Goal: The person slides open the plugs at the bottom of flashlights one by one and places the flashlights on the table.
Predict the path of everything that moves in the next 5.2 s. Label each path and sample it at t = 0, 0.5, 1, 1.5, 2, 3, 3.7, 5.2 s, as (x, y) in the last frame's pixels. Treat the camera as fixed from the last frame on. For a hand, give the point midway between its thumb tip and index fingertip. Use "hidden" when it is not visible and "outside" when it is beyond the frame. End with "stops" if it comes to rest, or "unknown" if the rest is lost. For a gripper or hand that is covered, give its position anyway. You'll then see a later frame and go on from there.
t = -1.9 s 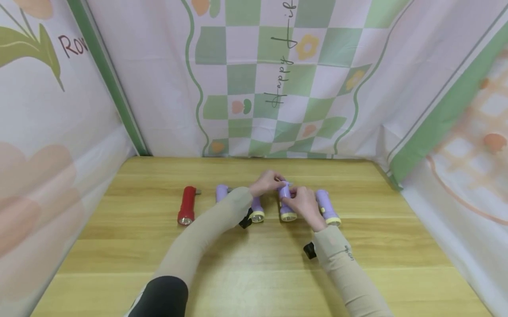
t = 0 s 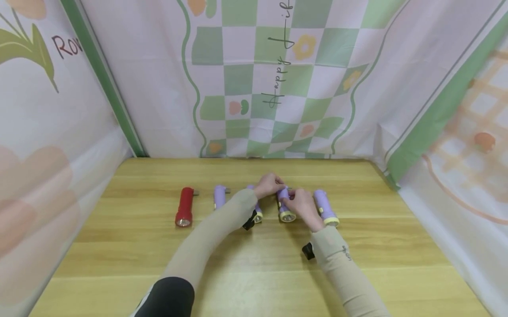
left hand: (295, 186) (296, 186) (295, 186) (295, 186) (295, 187) (295, 186) (295, 186) (291, 175)
right hand: (296, 197) (299, 196) (308, 189) (321, 187) (332, 191) (337, 204) (336, 207) (335, 201)

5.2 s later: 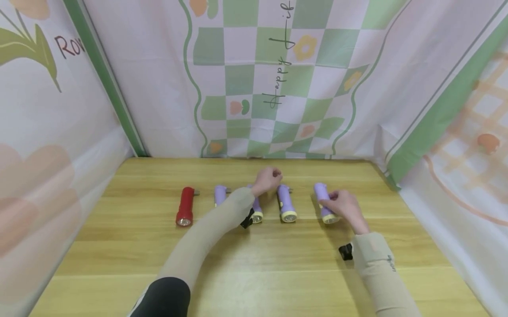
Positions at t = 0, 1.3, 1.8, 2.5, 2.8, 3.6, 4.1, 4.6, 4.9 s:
purple flashlight with yellow rim: (325, 203) (315, 188) (313, 188) (310, 187) (309, 187) stops
left hand: (292, 175) (305, 171) (309, 169) stops
right hand: (335, 201) (328, 187) (325, 185) (322, 185) (321, 185) (319, 186) stops

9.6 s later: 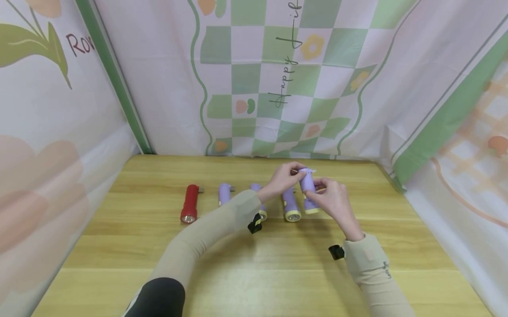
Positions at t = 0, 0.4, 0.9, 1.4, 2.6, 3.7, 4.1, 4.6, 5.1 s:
purple flashlight with yellow rim: (309, 189) (310, 191) (312, 192) (314, 193) (318, 199) (319, 201) (320, 203) stops
left hand: (317, 170) (319, 172) (320, 173) (322, 175) (326, 180) (328, 182) (329, 185) (329, 187) (329, 189)
right hand: (320, 187) (322, 189) (323, 190) (325, 191) (328, 194) (329, 197) (330, 198) (330, 200) (331, 202)

